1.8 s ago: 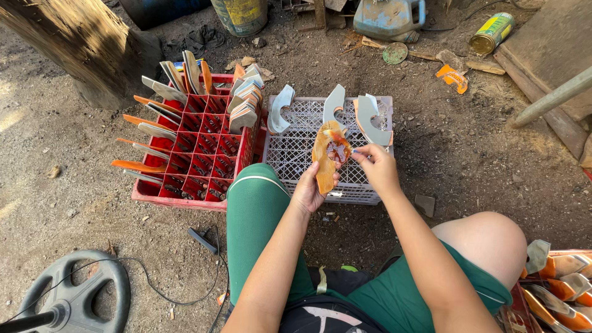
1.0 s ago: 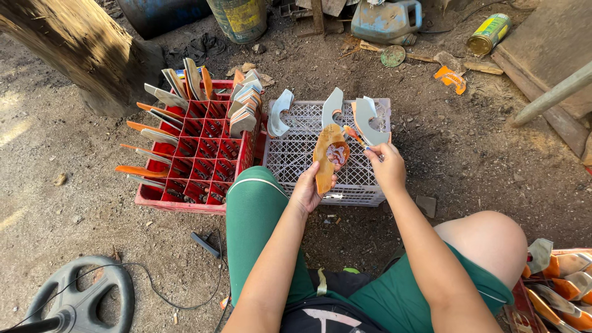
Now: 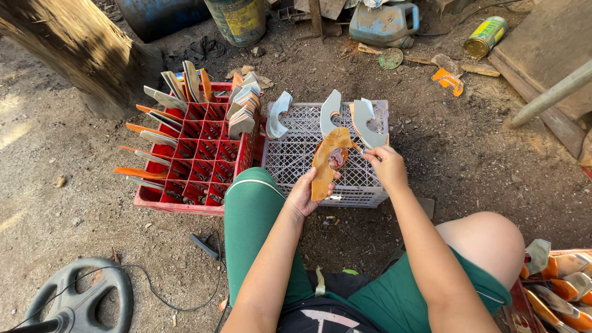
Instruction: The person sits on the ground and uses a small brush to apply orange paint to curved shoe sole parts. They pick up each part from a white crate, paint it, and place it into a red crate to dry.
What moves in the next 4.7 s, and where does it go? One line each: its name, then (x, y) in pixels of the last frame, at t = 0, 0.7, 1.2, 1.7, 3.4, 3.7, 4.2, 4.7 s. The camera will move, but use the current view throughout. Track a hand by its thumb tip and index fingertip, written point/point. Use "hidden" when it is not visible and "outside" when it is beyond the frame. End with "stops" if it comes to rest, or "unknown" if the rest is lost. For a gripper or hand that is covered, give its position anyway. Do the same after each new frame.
orange curved sole piece: (323, 162) (308, 155) (208, 158) (149, 180) (126, 184) (127, 190) (132, 192) (145, 199)
small blue and white brush: (364, 152) (359, 150) (343, 166) (348, 166) stops
left hand: (313, 165)/(331, 165) (298, 160)/(317, 155) (198, 166)/(216, 160) (140, 216)/(112, 190) (42, 177)/(7, 149) (80, 181)/(70, 170) (95, 184)/(90, 177) (106, 186)/(80, 186)
right hand: (364, 156)/(366, 153) (369, 158)/(368, 151) (346, 171)/(354, 158) (345, 182)/(359, 162) (127, 205)/(124, 191) (134, 204)/(129, 192) (139, 206)/(130, 184) (133, 180)/(129, 170)

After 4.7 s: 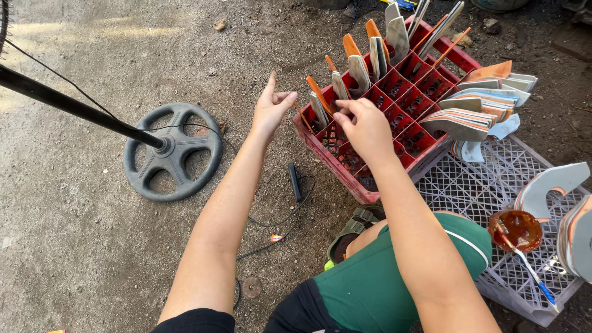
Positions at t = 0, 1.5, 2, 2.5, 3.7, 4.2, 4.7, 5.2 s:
light gray curved sole piece: (538, 187) (538, 187) (538, 187) (557, 184) (485, 226) (500, 206) (488, 174) (502, 213)
left hand: (295, 93)/(271, 72) (435, 156)/(448, 124) (542, 273)/(543, 255) (517, 258)/(502, 231) (510, 238)/(496, 209) (509, 243)/(507, 237) (522, 228)/(530, 218) (502, 233)/(504, 222)
right hand: (335, 117)/(338, 103) (569, 205)/(580, 194) (568, 219)/(583, 219) (542, 194)/(552, 202) (473, 251)/(464, 242) (499, 263)/(500, 249) (457, 222)/(467, 221) (488, 268)/(516, 250)

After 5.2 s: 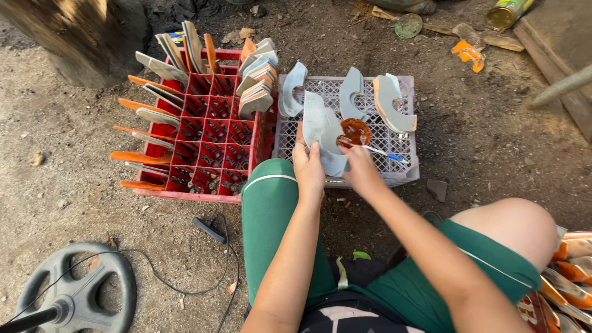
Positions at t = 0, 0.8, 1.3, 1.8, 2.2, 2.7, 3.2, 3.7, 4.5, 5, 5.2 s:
small blue and white brush: (377, 152) (377, 152) (377, 152) (377, 152) (367, 147) (361, 144) (366, 139) (385, 135) (385, 129) (384, 125) (381, 134)
light gray curved sole piece: (316, 130) (409, 140) (416, 151) (411, 151) (348, 129) (333, 120) (339, 120) (347, 99) (347, 106) stops
peach and gray curved sole piece: (333, 161) (346, 150) stops
left hand: (314, 144)/(312, 136) (383, 163)/(398, 139) (392, 185)/(397, 158) (386, 190)/(384, 162) (351, 169)/(335, 143) (342, 153)/(328, 139) (344, 154)/(330, 135) (327, 137)/(331, 109) (324, 140)/(332, 114) (323, 137)/(329, 116) (324, 137)/(327, 120)
right hand: (334, 172)/(336, 147) (416, 125)/(394, 126) (424, 119)/(408, 121) (420, 118)/(400, 122) (372, 148)/(378, 141) (367, 148)/(367, 141) (371, 147)/(377, 136) (389, 142)/(391, 133) (390, 140)/(393, 130) (388, 138)/(387, 133) (388, 137)/(382, 137)

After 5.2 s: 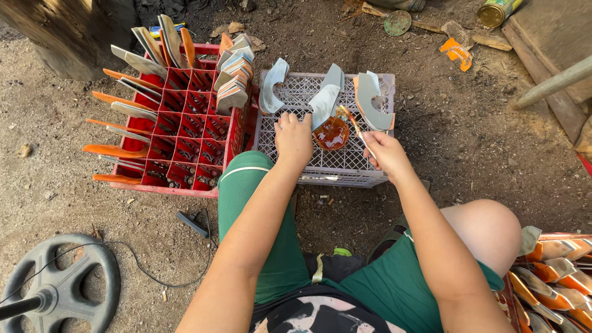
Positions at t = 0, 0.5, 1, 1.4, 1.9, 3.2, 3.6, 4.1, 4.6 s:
small blue and white brush: (360, 133) (362, 148) (364, 126) (346, 132) (366, 121) (346, 139) (344, 144) (354, 137) (357, 132)
light gray curved sole piece: (324, 105) (322, 101) (321, 104) (327, 107) (335, 113) (335, 111) (334, 113) (320, 111) (312, 135)
left hand: (303, 135)/(306, 118) (302, 135)/(306, 112) (302, 136)/(306, 113) (306, 136)/(312, 117) (310, 137)/(317, 118) (309, 143)/(313, 125) (308, 146)/(313, 126) (327, 142)/(320, 127) (308, 148)/(319, 141)
right hand: (366, 136)/(361, 136) (370, 154)/(375, 151) (370, 132)/(374, 127) (356, 138)/(359, 134) (360, 135)/(364, 131) (353, 146)/(357, 142) (356, 145)/(358, 141) (360, 144)/(364, 144) (365, 134)/(368, 131)

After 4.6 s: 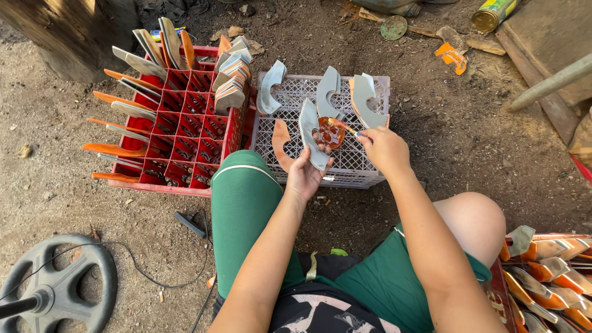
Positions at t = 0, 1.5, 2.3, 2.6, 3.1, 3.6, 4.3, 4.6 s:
small blue and white brush: (352, 130) (352, 134) (355, 133) (344, 142) (344, 137) (360, 133) (369, 126) (367, 127)
light gray curved sole piece: (309, 134) (314, 134) (318, 132) (309, 133) (317, 136) (323, 140) stops
left hand: (305, 146)/(316, 139) (298, 143)/(317, 140) (302, 143)/(322, 141) (296, 144)/(313, 139) (305, 143)/(322, 141) (309, 143)/(327, 146) stops
right hand: (360, 133)/(363, 130) (352, 146)/(355, 141) (359, 139)/(362, 137) (349, 144)/(353, 143) (353, 143)/(354, 137) (360, 143)/(360, 136) (364, 138)/(366, 133) (365, 139)/(365, 133)

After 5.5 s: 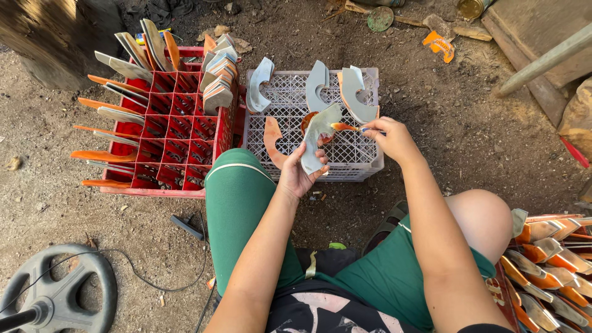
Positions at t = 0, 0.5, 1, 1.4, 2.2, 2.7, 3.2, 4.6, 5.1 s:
small blue and white brush: (359, 129) (358, 120) (358, 122) (374, 106) (349, 128) (354, 125) (332, 136) (354, 117) (350, 124)
light gray curved sole piece: (314, 135) (299, 125) (316, 120) (339, 129) (319, 110) (316, 110) (322, 110) (328, 119) (311, 115)
left hand: (302, 142)/(319, 144) (297, 144)/(314, 131) (322, 151)/(326, 146) (317, 143)/(340, 107) (292, 128)/(297, 120) (293, 132)/(294, 125) (296, 130)/(299, 123) (299, 134)/(305, 123) (286, 135)/(287, 129)
right hand: (361, 136)/(360, 131) (361, 132)/(346, 140) (342, 135)/(344, 143) (364, 127)/(365, 132) (355, 132)/(356, 132) (356, 133)/(360, 126) (344, 139)/(346, 134) (356, 125)/(360, 119) (353, 132)/(356, 127)

